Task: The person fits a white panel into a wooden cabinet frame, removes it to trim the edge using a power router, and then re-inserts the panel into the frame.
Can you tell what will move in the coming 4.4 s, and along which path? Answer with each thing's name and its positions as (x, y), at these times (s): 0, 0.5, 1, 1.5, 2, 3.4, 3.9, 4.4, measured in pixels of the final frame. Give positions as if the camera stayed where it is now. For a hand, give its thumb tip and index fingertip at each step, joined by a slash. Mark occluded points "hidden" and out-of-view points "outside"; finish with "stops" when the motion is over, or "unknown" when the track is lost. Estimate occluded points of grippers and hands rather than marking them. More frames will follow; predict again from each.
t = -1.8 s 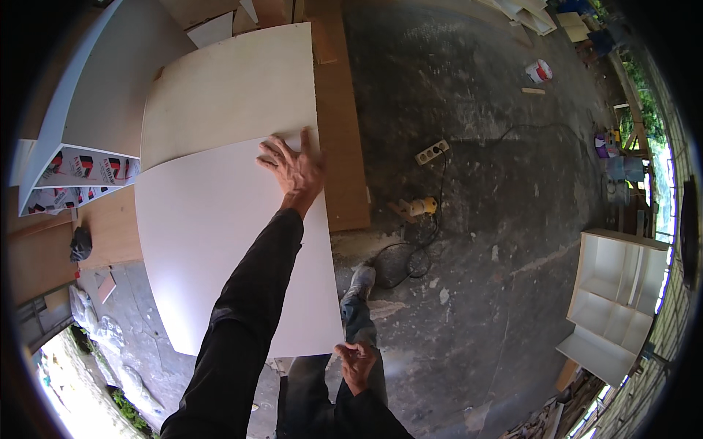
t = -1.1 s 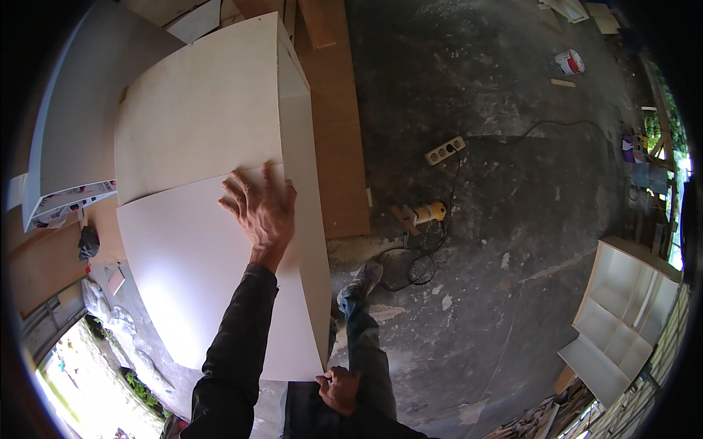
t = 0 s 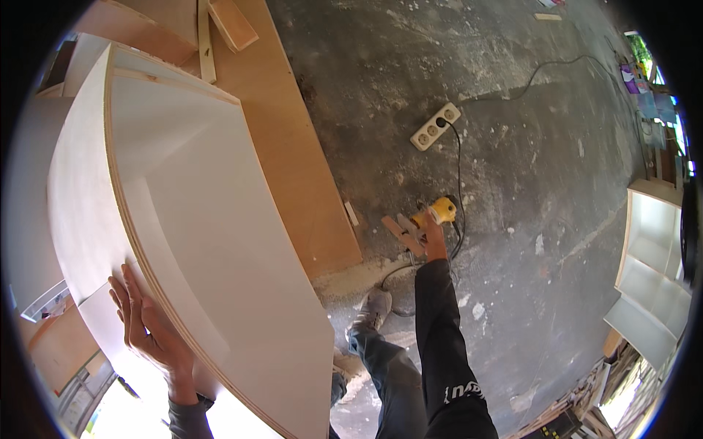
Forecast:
yellow and black power router: (435, 214) (447, 263) (433, 384) (428, 401) (435, 428) outside outside outside
left hand: (139, 298)/(126, 267) (165, 279)/(141, 260) (174, 266)/(158, 252) (190, 256)/(172, 240) (192, 259)/(173, 243) outside outside (193, 302)/(150, 258)
right hand: (428, 209)/(422, 215) (437, 258)/(432, 255) (422, 372)/(428, 348) (412, 392)/(426, 363) (402, 405)/(419, 376) outside/(376, 427) outside outside

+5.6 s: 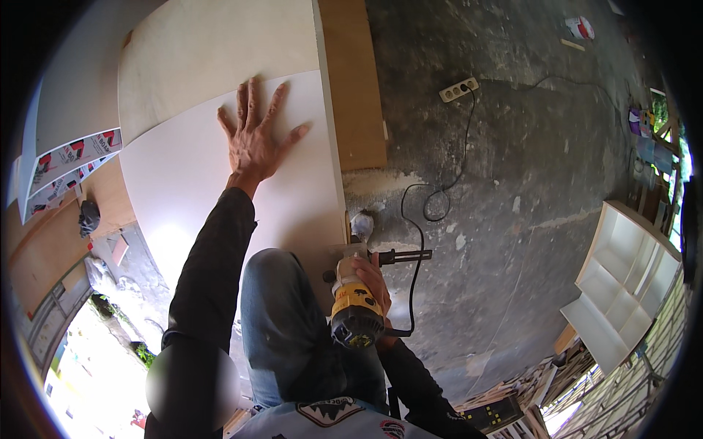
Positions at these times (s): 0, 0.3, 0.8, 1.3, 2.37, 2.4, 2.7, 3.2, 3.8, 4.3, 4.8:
yellow and black power router: (356, 304) (353, 284) (354, 262) (353, 235) (355, 153) (356, 150) (361, 127) (351, 86) (343, 51) (335, 26) (441, 205)
right hand: (338, 292)/(357, 271) (333, 271)/(357, 246) (335, 250)/(353, 224) (324, 230)/(349, 193) (319, 162)/(338, 120) (317, 161)/(338, 118) (322, 146)/(332, 107) (309, 110)/(317, 83) (302, 82)/(309, 66) (302, 56)/(313, 40) (401, 205)/(427, 183)

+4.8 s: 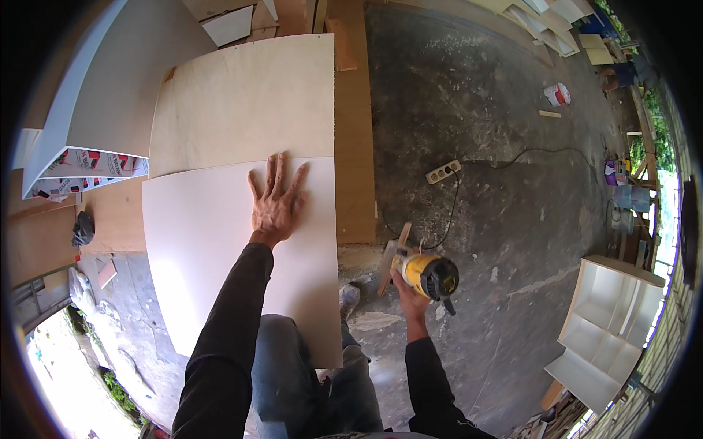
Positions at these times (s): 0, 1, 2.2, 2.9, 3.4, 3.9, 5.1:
large white laminate panel: (242, 258) (242, 258) (182, 265) (165, 264) (223, 235) (245, 240) (592, 310)
yellow and black power router: (425, 274) (399, 350) (406, 292) (401, 285) (407, 292) stops
left hand: (300, 193)/(304, 165) (389, 373)/(390, 346) (195, 358)/(179, 346) (184, 359)/(172, 350) (172, 326)/(147, 330) (169, 289)/(164, 283) (498, 378)/(495, 369)
right hand: (390, 275)/(413, 256) (379, 356)/(387, 342) (402, 288)/(406, 282) (401, 285)/(399, 280) (387, 319)/(385, 314) (334, 335)/(346, 322) outside

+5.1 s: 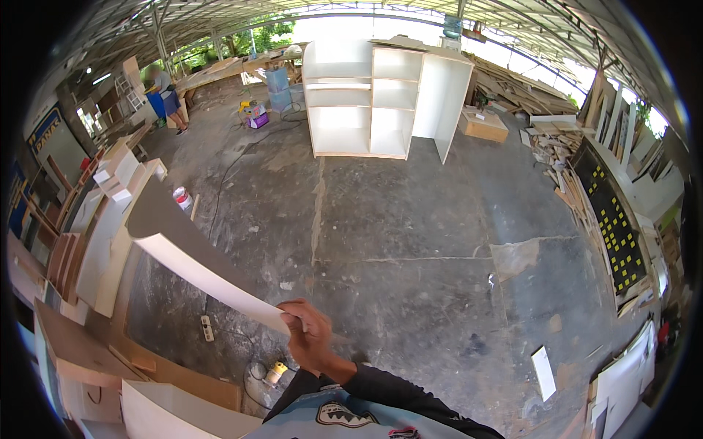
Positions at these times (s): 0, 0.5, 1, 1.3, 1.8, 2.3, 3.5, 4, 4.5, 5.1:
large white laminate panel: (203, 258) (335, 194) (361, 131) (352, 108) (342, 71) (338, 77) (338, 87) stops
left hand: (283, 333)/(300, 322) (272, 276)/(280, 272) (279, 189)/(284, 188) (284, 167)/(289, 166) (288, 129)/(294, 129) (296, 116)/(300, 116) (301, 105)/(300, 106) (303, 97)/(293, 95) (330, 77)/(320, 74) (331, 74)/(318, 73)
right hand: (284, 312)/(281, 309) (405, 184)/(402, 187) (414, 129)/(412, 128) (392, 91)/(396, 91) (371, 55)/(373, 53) (365, 58)/(370, 55) (342, 83)/(346, 80) (342, 82)/(346, 78) (345, 78)/(350, 75) (357, 75)/(365, 73)

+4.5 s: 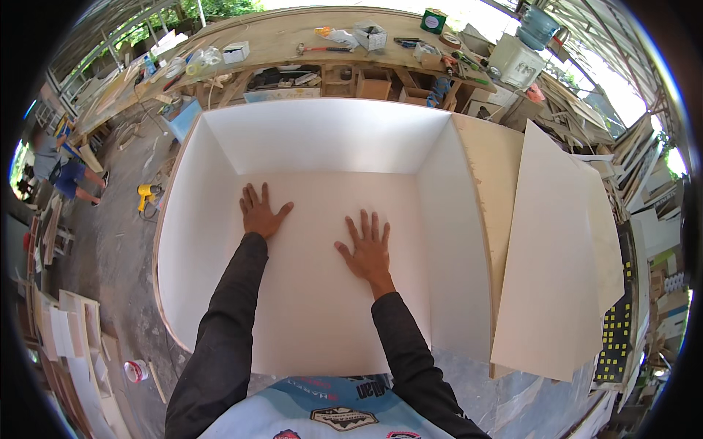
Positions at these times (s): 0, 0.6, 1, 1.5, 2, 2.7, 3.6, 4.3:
narrow white laminate panel: (549, 258) (549, 258) (549, 258) (549, 258) (549, 258) (549, 258) (543, 273) (370, 173)
right hand: (338, 243)/(350, 216) (368, 197)/(389, 180) (376, 196)/(400, 183) (379, 202)/(401, 186) (352, 270)/(374, 243) (358, 251)/(375, 235) (537, 352)/(546, 338) (476, 348)/(484, 329)

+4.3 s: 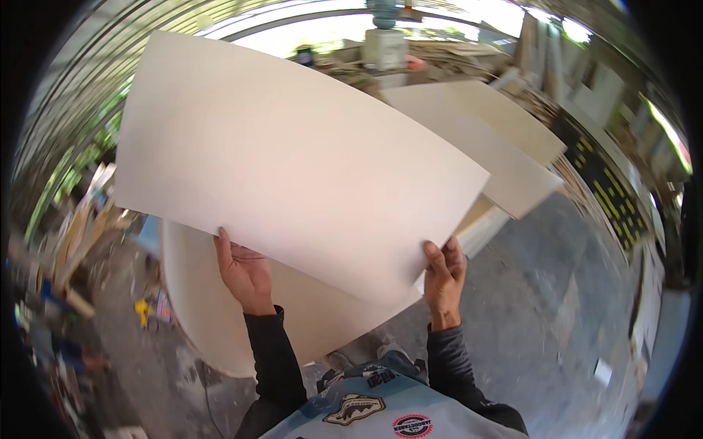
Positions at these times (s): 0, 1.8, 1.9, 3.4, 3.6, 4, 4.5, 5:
narrow white laminate panel: (291, 165) outside outside hidden hidden hidden hidden hidden
right hand: (430, 247)/(429, 232) outside outside unknown

